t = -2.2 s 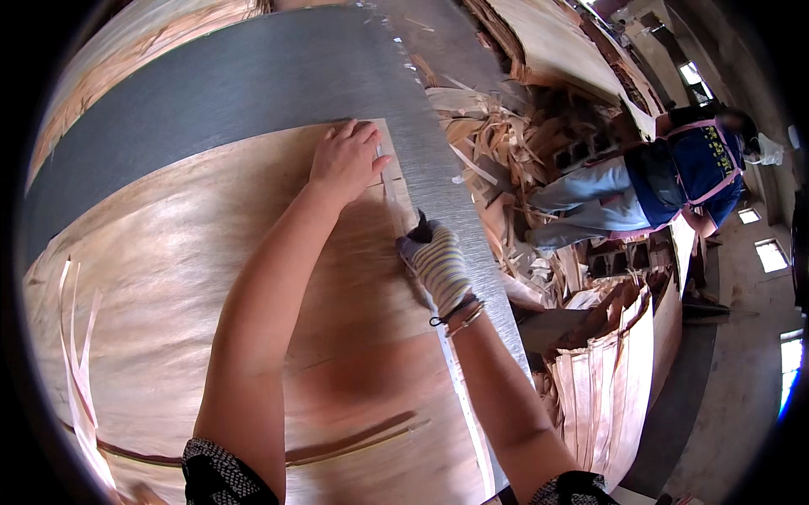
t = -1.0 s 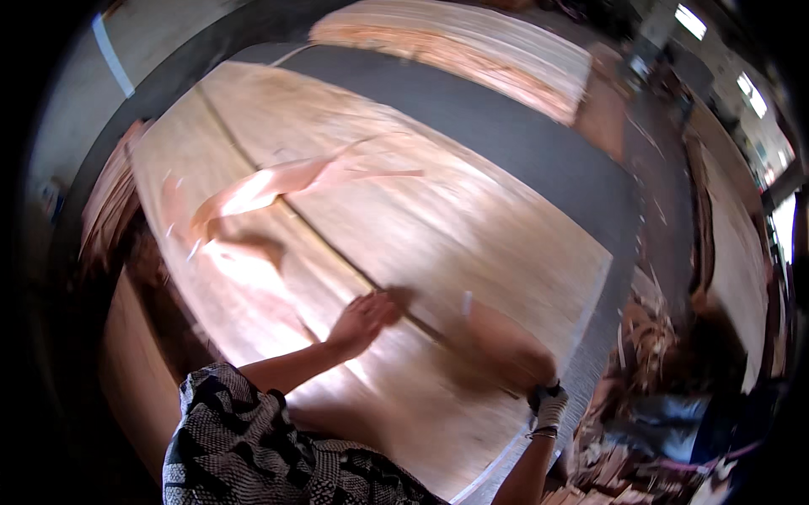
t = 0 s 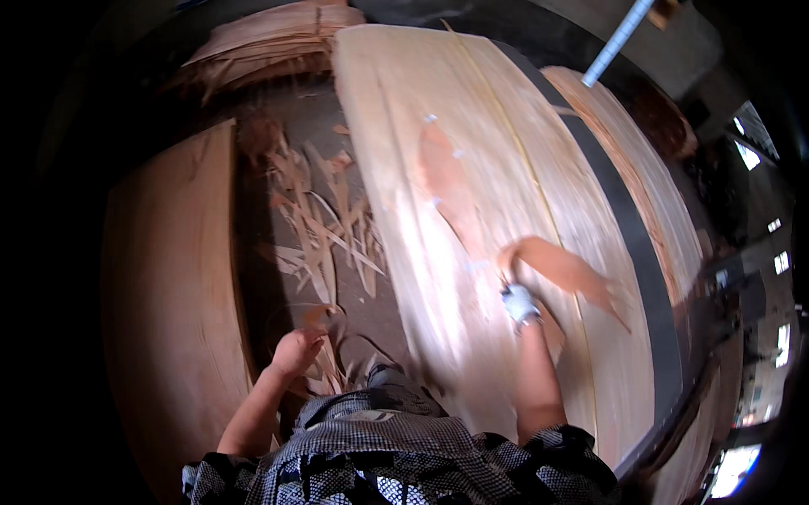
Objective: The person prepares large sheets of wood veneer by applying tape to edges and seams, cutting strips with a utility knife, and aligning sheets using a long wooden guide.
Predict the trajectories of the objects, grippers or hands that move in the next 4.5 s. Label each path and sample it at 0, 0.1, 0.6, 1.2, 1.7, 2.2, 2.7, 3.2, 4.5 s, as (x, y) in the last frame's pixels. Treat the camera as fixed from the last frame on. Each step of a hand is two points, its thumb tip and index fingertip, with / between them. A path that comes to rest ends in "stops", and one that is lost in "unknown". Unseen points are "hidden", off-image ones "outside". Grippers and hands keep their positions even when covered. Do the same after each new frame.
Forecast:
large taped veneer sheet: (493, 215) (493, 215) (493, 215) (493, 215) (493, 215) (493, 215) (493, 215) (493, 215) (466, 40)
long bamboo stick: (531, 177) (531, 177) (531, 177) (531, 177) (531, 177) (531, 177) (531, 177) (481, 64) (482, 53)
ragged veneer strip: (556, 265) (543, 267) (574, 200) (374, 97) (280, 69) (247, 4) hidden hidden hidden
dark utility knife: hidden hidden (501, 99) hidden hidden hidden (373, 47) (382, 43) hidden
left hand: (320, 345)/(324, 337) (303, 334)/(307, 328) (250, 256)/(250, 256) (289, 45)/(297, 45) (245, 7)/(249, 5) outside (365, 19)/(370, 22) (444, 42)/(450, 44) (472, 52)/(471, 55)
right hand: (502, 290)/(500, 292) (513, 279)/(511, 284) (498, 101)/(500, 95) (289, 53)/(287, 51) (337, 11)/(338, 11) (377, 56)/(380, 60) (369, 46)/(370, 48) (384, 43)/(385, 45) (400, 18)/(398, 21)

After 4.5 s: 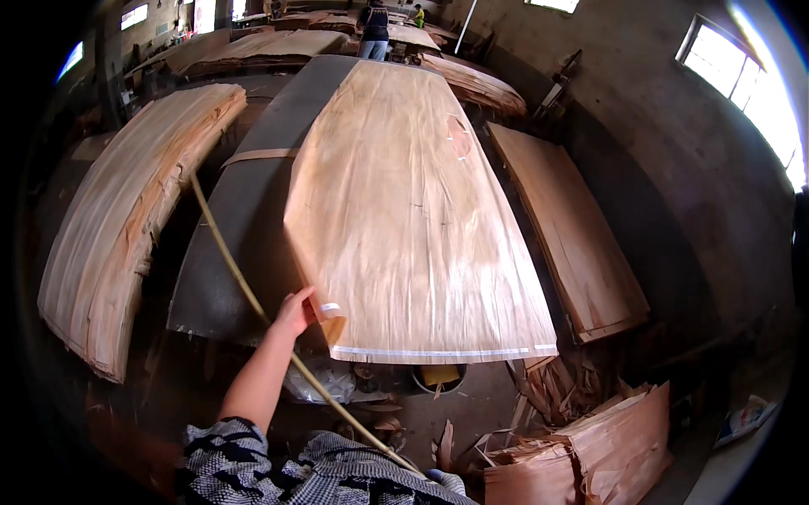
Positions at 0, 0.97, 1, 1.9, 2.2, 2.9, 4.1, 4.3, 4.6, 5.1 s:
large taped veneer sheet: (404, 189) (403, 178) (404, 180) (529, 205) (550, 214) (569, 229) (559, 246) (556, 254) stops
long bamboo stick: (263, 316) (417, 380) (419, 381) hidden hidden hidden hidden hidden hidden hidden
dark utility knife: hidden (434, 388) (438, 387) (632, 326) (657, 308) (666, 292) (641, 307) (641, 317) (637, 314) (634, 316)
left hand: (310, 288)/(311, 291) (281, 331)/(283, 330) (282, 330)/(284, 330) (521, 311)/(518, 316) (561, 307)/(558, 311) (553, 332)/(556, 333) (578, 325)/(574, 325) (568, 340)/(563, 340) (559, 338)/(553, 338) (560, 337)/(556, 335)
right hand: (425, 474)/(425, 473) (420, 389)/(419, 392) (422, 385)/(421, 388) (630, 323)/(628, 327) (654, 306)/(651, 307) (661, 291)/(659, 292) (637, 307)/(638, 308) (636, 317)/(639, 318) (632, 313)/(634, 314) (629, 315)/(630, 317)

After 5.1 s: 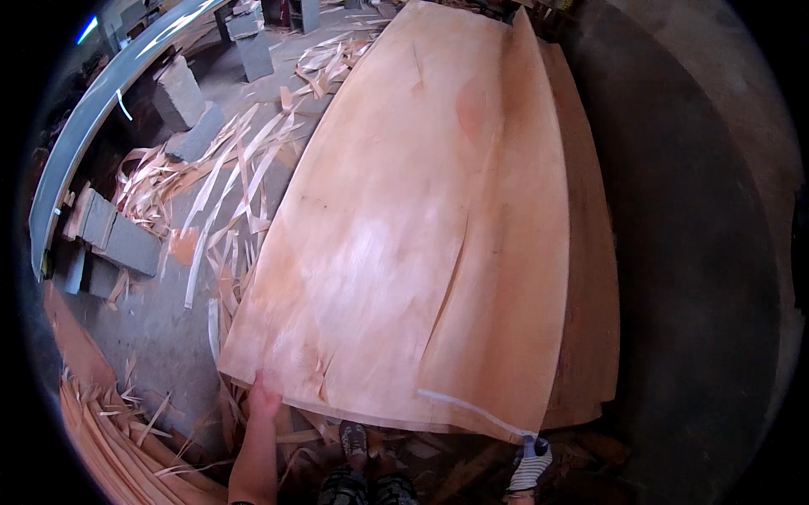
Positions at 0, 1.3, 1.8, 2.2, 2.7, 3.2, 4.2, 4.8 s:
large taped veneer sheet: (417, 202) (385, 251) (405, 293) (408, 287) (419, 247) (464, 225) (502, 211) (555, 185)
long bamboo stick: hidden hidden hidden hidden (469, 428) (586, 428) (577, 428) (625, 288)
dark utility knife: (540, 446) (544, 412) (542, 412) (525, 418) (463, 451) (580, 452) hidden hidden
left hand: (256, 370)/(267, 363) (275, 362)/(280, 357) (269, 362)/(273, 363) (257, 379)/(259, 380) (355, 407)/(365, 386) (347, 410)/(348, 386) (443, 449)/(450, 428) (367, 459)/(362, 449)
right hand: (531, 436)/(530, 442) (538, 410)/(540, 403) (536, 409)/(539, 402) (518, 418)/(529, 410) (450, 450)/(454, 448) (583, 446)/(585, 453) (572, 467)/(579, 468) (608, 483)/(614, 487)

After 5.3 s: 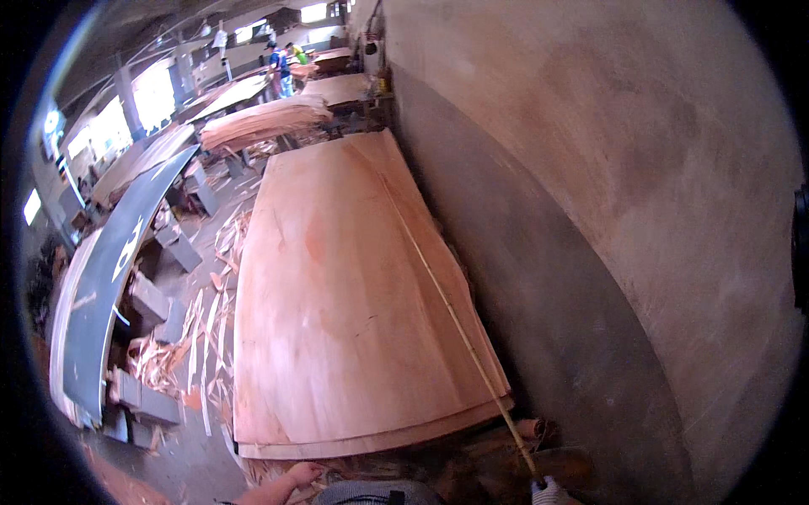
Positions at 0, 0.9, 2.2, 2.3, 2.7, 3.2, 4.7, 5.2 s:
large taped veneer sheet: (348, 278) (348, 278) (348, 278) (348, 278) (325, 361) (318, 369) stops
long bamboo stick: (449, 303) (339, 257) (289, 363) (288, 364) (297, 370) (290, 374) (298, 373) (325, 379)
dark utility knife: (540, 482) (425, 411) (325, 460) (319, 461) (318, 446) (310, 443) (315, 444) (348, 448)
left hand: (323, 472)/(323, 471) (295, 504)/(295, 503) (272, 456)/(270, 438) (272, 454)/(270, 437) (284, 422)/(279, 421) (273, 428)/(272, 424) (254, 448)/(251, 441) (272, 422)/(271, 422)
right hand: (537, 480)/(544, 479) (410, 410)/(415, 416) (321, 462)/(330, 457) (315, 464)/(324, 459) (310, 446)/(316, 446) (303, 444)/(306, 443) (311, 444)/(317, 443) (345, 448)/(349, 447)

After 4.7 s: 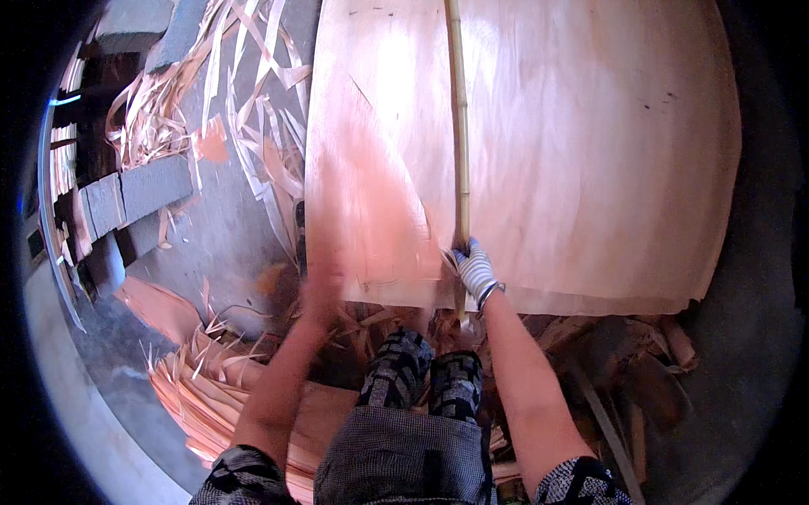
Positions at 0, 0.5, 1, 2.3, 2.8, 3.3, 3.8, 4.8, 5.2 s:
large taped veneer sheet: (518, 101) (534, 122) (721, 34) stops
long bamboo stick: (459, 95) (505, 119) (495, 127) (495, 128) (486, 73) (617, 65) (755, 158) (711, 408) (763, 371)
dark utility knife: (461, 250) (509, 261) (501, 261) (500, 261) hidden hidden hidden hidden hidden
left hand: (345, 268)/(337, 249) (407, 223)/(402, 220) (437, 275)/(434, 264) (407, 262)/(399, 259) (355, 378)/(348, 371) (425, 376)/(419, 358) (666, 339)/(659, 339) (688, 443)/(689, 446) (707, 438)/(703, 445)
right hand: (454, 250)/(462, 245) (503, 260)/(508, 258) (495, 259)/(500, 254) (497, 260)/(504, 252) (496, 261)/(501, 254) (552, 404)/(562, 402) outside outside outside

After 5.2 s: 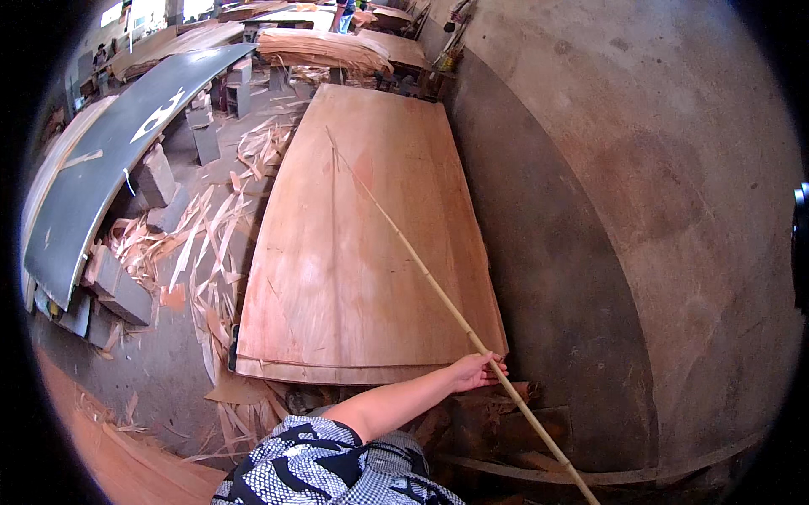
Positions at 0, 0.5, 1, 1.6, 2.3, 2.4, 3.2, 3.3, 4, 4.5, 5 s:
long bamboo stick: (432, 284) (432, 283) (376, 342) (356, 340) (202, 197) (191, 195) (67, 193) (63, 195) hidden hidden hidden
dark utility knife: hidden hidden hidden (439, 459) (275, 331) (260, 322) (84, 310) (74, 321) hidden hidden hidden
left hand: (490, 352)/(500, 360) (491, 354)/(499, 363) (390, 352)/(399, 356) (247, 424)/(248, 434) (196, 439)/(194, 440) (192, 437)/(192, 440) (63, 340)/(68, 338) (60, 345)/(65, 350) unknown
right hand: outside outside (566, 504)/(576, 496) (426, 459)/(436, 457) (256, 333)/(263, 338) (242, 325)/(250, 330) (77, 286)/(80, 291) (67, 304)/(71, 309) unknown

